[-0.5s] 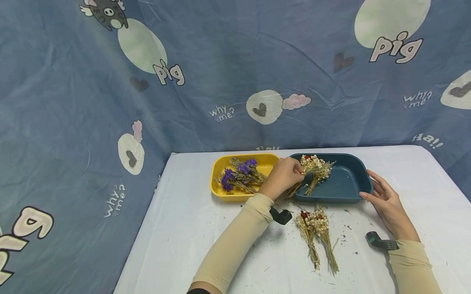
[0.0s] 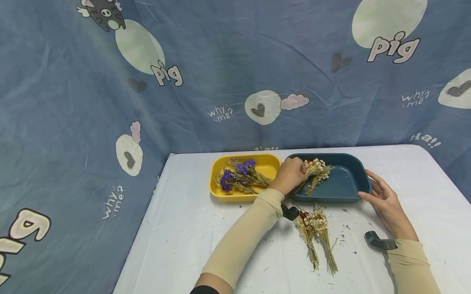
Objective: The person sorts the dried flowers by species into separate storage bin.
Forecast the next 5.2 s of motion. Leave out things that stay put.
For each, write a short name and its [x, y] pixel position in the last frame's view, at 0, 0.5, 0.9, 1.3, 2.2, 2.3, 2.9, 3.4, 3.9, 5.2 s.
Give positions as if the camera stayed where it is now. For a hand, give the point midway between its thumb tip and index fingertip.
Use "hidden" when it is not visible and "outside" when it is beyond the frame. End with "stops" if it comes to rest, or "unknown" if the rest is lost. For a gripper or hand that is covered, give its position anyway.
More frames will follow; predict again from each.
cream dried flower bunch with red bloom: [311, 171] [322, 175] [327, 177] stops
cream dried flower bunch with green stems: [322, 233] [322, 233] [322, 233] [322, 233] [322, 233] [322, 233] [322, 233] [322, 233] [323, 232] [333, 233]
left hand: [297, 177] [305, 183] [308, 184] [308, 182] [302, 194] [301, 195] [313, 239] [318, 247] [319, 252] [322, 242]

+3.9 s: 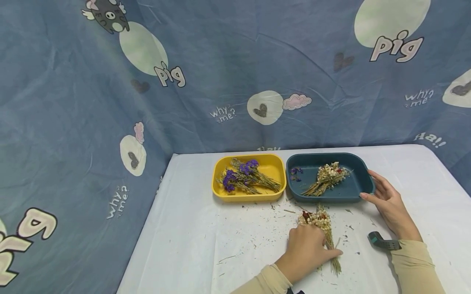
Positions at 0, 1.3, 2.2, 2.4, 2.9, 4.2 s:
cream dried flower bunch with green stems: [326, 232] [337, 233] [319, 202] [316, 195] [313, 183] [330, 177]
left hand: [322, 252] [325, 243] [309, 215] [306, 207] [300, 193] [318, 184]

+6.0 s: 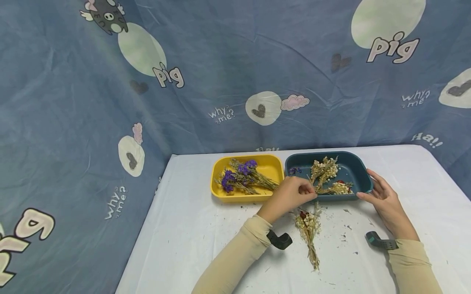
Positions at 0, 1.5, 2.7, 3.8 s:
left hand: [308, 196] [300, 239] [297, 234] [295, 229]

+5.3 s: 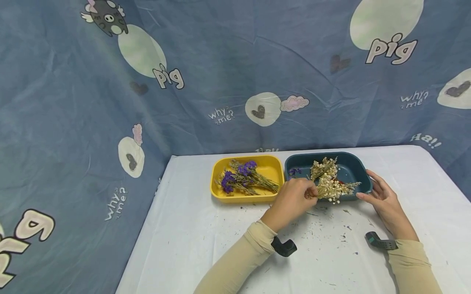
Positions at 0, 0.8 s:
cream dried flower bunch with dark red bloom: [326, 190] [327, 178]
left hand: [308, 196] [313, 184]

